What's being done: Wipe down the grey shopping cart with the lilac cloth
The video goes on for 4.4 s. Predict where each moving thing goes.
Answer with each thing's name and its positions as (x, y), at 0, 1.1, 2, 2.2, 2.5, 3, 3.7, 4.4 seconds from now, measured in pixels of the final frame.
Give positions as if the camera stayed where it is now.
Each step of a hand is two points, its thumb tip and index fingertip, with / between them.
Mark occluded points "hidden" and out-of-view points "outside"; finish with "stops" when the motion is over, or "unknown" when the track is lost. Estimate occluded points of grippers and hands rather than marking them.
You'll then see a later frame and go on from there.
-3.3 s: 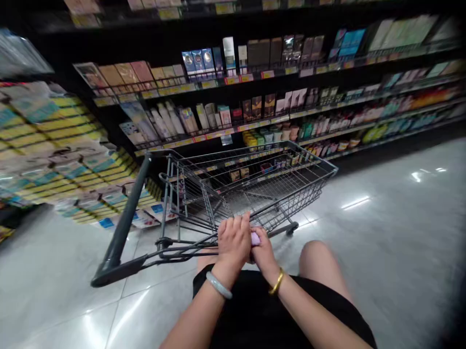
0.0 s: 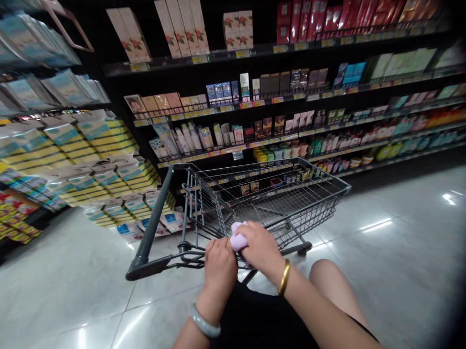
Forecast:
grey shopping cart: (253, 206) (261, 217) (257, 227) (259, 224) (258, 223) (261, 216) stops
lilac cloth: (239, 238) (250, 257) (262, 261) (252, 280) (256, 267) (273, 269) (279, 272) (269, 275)
left hand: (229, 249)/(235, 246) (231, 318)/(242, 296) (213, 292)/(210, 269) (215, 290)/(212, 267) (223, 277)/(219, 257) (253, 268)/(252, 248) stops
right hand: (252, 242)/(242, 235) (257, 267)/(246, 257) (265, 273)/(257, 262) (258, 286)/(248, 277) (261, 273)/(255, 266) (271, 274)/(269, 266) (278, 277)/(274, 267) (267, 284)/(263, 274)

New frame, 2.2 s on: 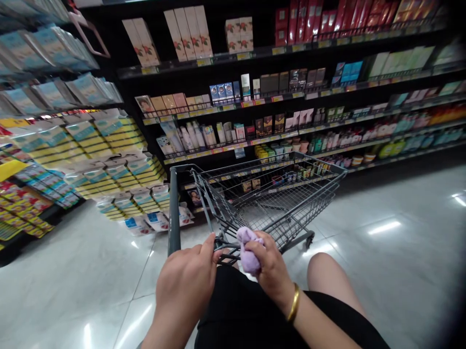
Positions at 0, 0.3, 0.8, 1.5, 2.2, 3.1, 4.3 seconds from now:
lilac cloth: (249, 250) (253, 240) (268, 241) (273, 246) (264, 246) (266, 251) (272, 245)
left hand: (215, 251)/(213, 236) (223, 243)/(220, 228) (249, 237)/(249, 222) (247, 237)/(249, 222) stops
right hand: (254, 256)/(245, 247) (257, 246)/(252, 238) (266, 246)/(264, 238) (273, 251)/(269, 242) (262, 254)/(259, 245) (265, 259)/(261, 244) (271, 244)/(273, 232)

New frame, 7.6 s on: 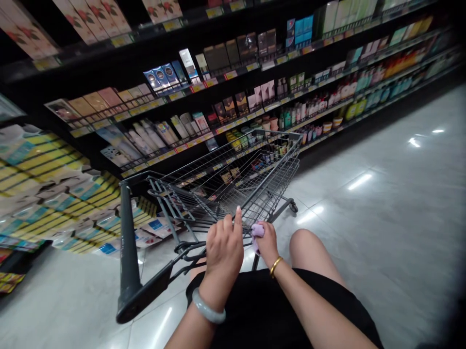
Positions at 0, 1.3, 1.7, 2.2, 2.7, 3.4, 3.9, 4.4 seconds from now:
grey shopping cart: (223, 194) (221, 200) (220, 197) (222, 195) (222, 194) (223, 194) (220, 200) (203, 207)
lilac cloth: (257, 235) (254, 235) (258, 232) (258, 231) (261, 235) (246, 240) (233, 249) (227, 246)
left hand: (233, 230)/(239, 208) (234, 234)/(240, 213) (234, 234)/(239, 212) (237, 232)/(239, 211) (239, 232)/(240, 210) (236, 233)/(239, 212) (192, 274)/(203, 246) (178, 281)/(186, 253)
right hand: (258, 233)/(255, 224) (253, 235)/(251, 228) (257, 235)/(256, 225) (258, 233)/(257, 224) (264, 232)/(261, 224) (242, 243)/(241, 234) (230, 256)/(229, 248) (220, 255)/(220, 247)

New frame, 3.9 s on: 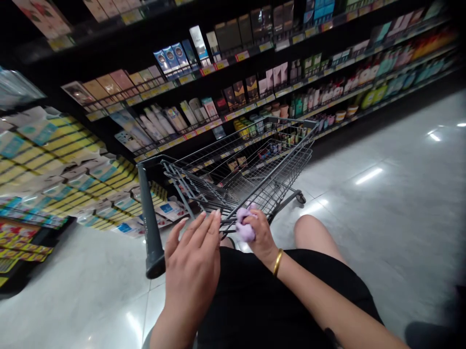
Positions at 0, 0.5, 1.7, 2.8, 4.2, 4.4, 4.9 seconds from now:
grey shopping cart: (233, 180) (222, 181) (210, 176) (229, 166) (240, 172) (242, 172) (244, 175)
lilac cloth: (245, 225) (242, 220) (243, 222) (276, 214) (349, 285) (351, 260) (361, 247)
left hand: (213, 239)/(223, 216) (201, 244)/(207, 221) (209, 243)/(219, 231) (251, 218)/(254, 229) (290, 243)/(288, 228) (254, 229)/(239, 220) (262, 228)/(243, 225)
right hand: (243, 231)/(242, 223) (235, 227)/(235, 220) (239, 228)/(238, 221) (267, 215)/(262, 207) (338, 285)/(317, 253) (337, 252)/(326, 228) (304, 234)/(291, 219)

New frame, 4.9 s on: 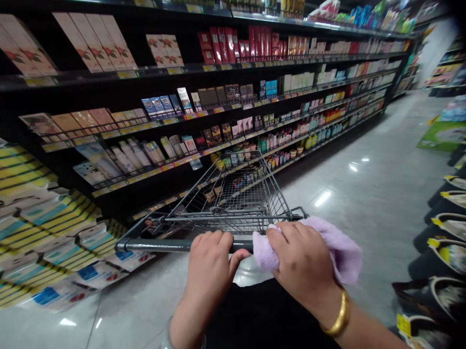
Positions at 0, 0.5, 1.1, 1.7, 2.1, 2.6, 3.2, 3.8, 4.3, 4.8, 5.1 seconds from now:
grey shopping cart: (230, 206) (234, 205) (239, 205) (239, 204) (241, 205) (242, 206) (243, 206) (244, 204) stops
lilac cloth: (309, 248) (298, 245) (305, 222) (292, 221) (283, 228) (274, 237) (278, 244) (280, 233) (250, 259) (234, 274) (251, 251)
left hand: (247, 249)/(231, 250) (270, 249)/(249, 249) (243, 244)/(234, 239) (242, 239)/(236, 250) (251, 248)/(242, 254) (257, 248)/(252, 253) (226, 261)/(218, 274) (237, 260)/(232, 271) (235, 266)/(237, 271) (214, 271)/(216, 281) (211, 273)/(219, 272)
right hand: (277, 247)/(268, 236) (293, 243)/(285, 225) (300, 227)/(297, 209) (289, 225)/(282, 207) (280, 228)/(273, 220) (276, 233)/(269, 225) (278, 240)/(269, 232) (275, 235)/(268, 226) (253, 256)/(244, 246) (239, 276)/(226, 264) (245, 256)/(237, 247)

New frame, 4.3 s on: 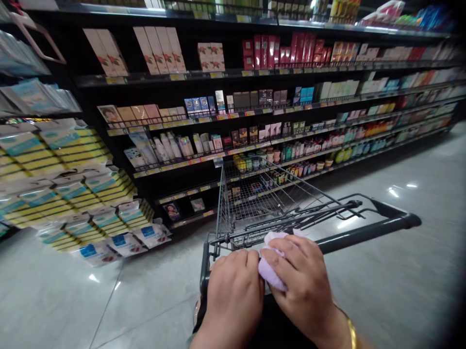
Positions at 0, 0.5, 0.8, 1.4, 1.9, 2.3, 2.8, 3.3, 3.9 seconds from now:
grey shopping cart: (271, 207) (273, 207) (273, 204) (272, 204) (273, 205) (274, 201) (269, 198) stops
lilac cloth: (274, 262) (257, 271) (275, 254) (249, 275) (253, 229) (254, 230) (287, 211) (315, 212) (340, 207)
left hand: (256, 265)/(257, 270) (236, 263)/(236, 275) (233, 265)/(240, 266) (233, 268)/(237, 277) (243, 234)/(241, 231) (251, 247)/(246, 229) (287, 232)/(274, 213) (295, 229)/(288, 222) (290, 227)/(285, 224)
right hand: (277, 260)/(269, 248) (262, 275)/(250, 260) (268, 258)/(261, 246) (246, 278)/(237, 266) (263, 223)/(257, 224) (261, 224)/(255, 226) (286, 209)/(279, 211) (314, 208)/(301, 205) (342, 204)/(331, 203)

